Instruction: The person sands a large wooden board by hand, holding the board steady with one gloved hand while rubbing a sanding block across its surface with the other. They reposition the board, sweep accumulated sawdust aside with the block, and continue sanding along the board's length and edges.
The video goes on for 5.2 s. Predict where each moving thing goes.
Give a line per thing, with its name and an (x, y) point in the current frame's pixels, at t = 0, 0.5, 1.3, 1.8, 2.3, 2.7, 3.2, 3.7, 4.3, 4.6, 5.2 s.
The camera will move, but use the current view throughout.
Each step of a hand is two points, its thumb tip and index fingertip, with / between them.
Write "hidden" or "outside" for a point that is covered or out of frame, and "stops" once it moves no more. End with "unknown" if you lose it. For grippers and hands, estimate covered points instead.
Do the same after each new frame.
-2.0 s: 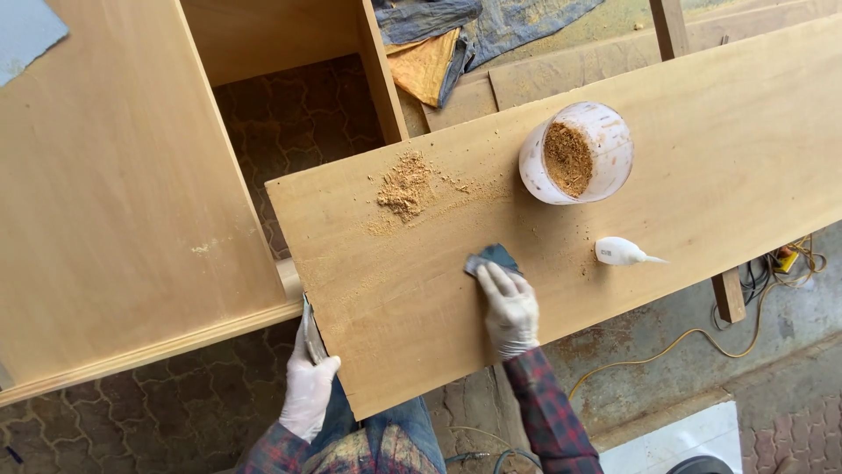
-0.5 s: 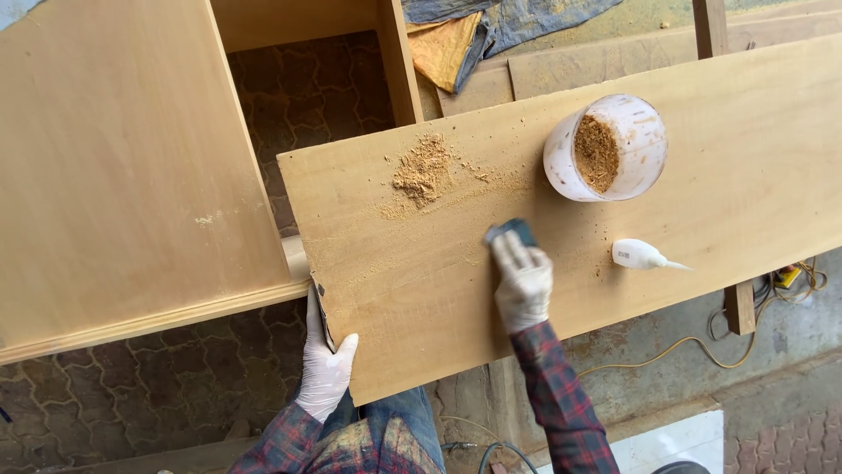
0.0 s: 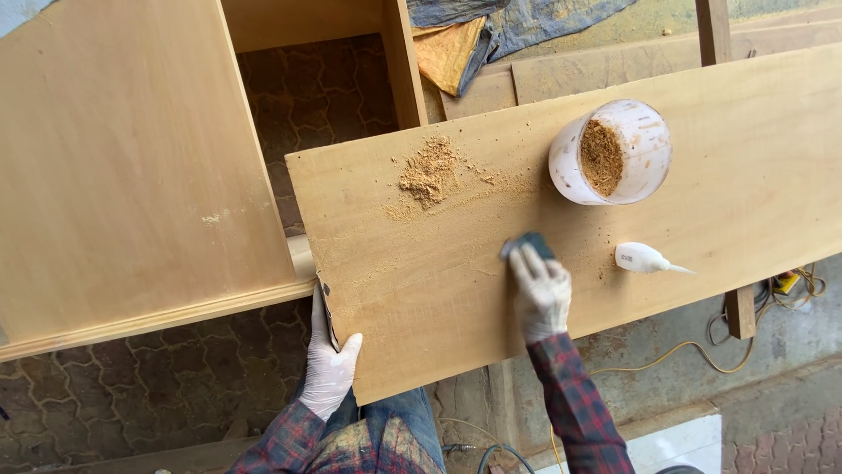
blue folded sandpaper: (528, 249) (511, 211) (468, 272) (491, 240) (497, 270) (538, 256) (523, 242) (460, 294) (567, 257) (558, 247) (546, 266)
right hand: (524, 275)/(507, 250) (510, 242)/(497, 213) (470, 295)/(455, 270) (493, 277)/(479, 252) (497, 292)/(484, 269) (533, 279)/(523, 252) (529, 268)/(518, 240) (518, 301)/(503, 276) (557, 276)/(553, 248) (552, 266)/(543, 239) (538, 300)/(522, 270)

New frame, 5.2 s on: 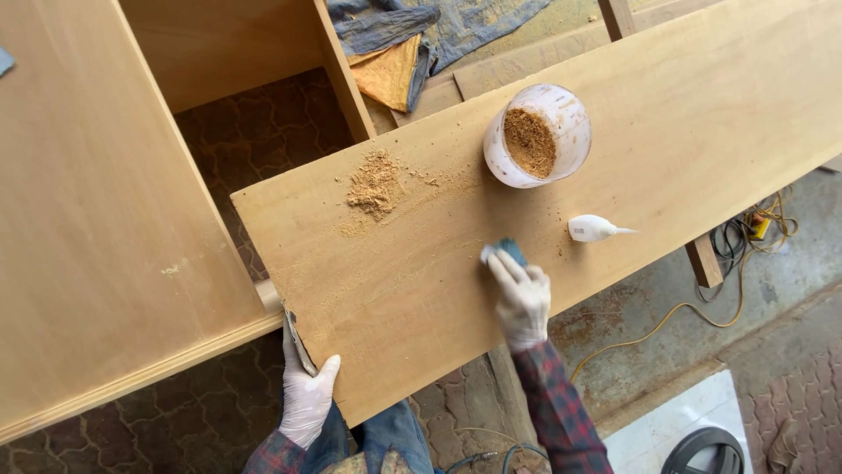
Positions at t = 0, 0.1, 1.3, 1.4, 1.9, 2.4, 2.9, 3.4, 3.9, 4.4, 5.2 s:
blue folded sandpaper: (504, 253) (495, 273) (463, 222) (462, 212) (463, 216) (434, 245) (426, 237) (364, 279) (438, 250) (376, 284) (350, 298)
flat metal scraper blade: (300, 344) (300, 342) (300, 344) (303, 342) (302, 342) (304, 337) (309, 338) (308, 341) (306, 339) (306, 339) (284, 328)
left hand: (336, 359)/(291, 314) (337, 359)/(292, 314) (336, 359)/(292, 312) (336, 358)/(292, 312) (336, 358)/(291, 313) (338, 356)/(294, 312) (338, 355)/(297, 311) (339, 353)/(301, 310) (337, 355)/(298, 311) (334, 355)/(298, 312) (281, 330)/(316, 308)
right hand: (504, 287)/(482, 261) (505, 293)/(483, 268) (469, 248)/(448, 224) (472, 247)/(450, 221) (471, 251)/(451, 224) (449, 262)/(425, 237) (430, 267)/(403, 244) (380, 302)/(347, 280) (438, 271)/(415, 246) (388, 307)/(357, 286) (354, 316)/(324, 299)

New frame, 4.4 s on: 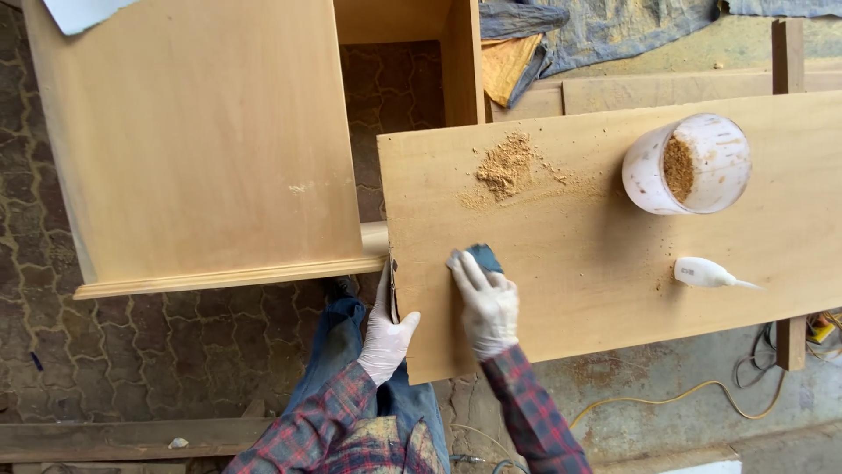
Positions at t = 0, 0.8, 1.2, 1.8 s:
blue folded sandpaper: (476, 259) (454, 264) (439, 293) (429, 249)
flat metal scraper blade: (393, 290) (377, 273) (378, 270) (379, 278)
left hand: (415, 313)/(392, 262) (378, 274)/(408, 264) (375, 271)/(409, 265) (372, 268)/(403, 259)
right hand: (479, 285)/(461, 255) (450, 282)/(431, 257) (439, 319)/(421, 290) (418, 285)/(413, 250)

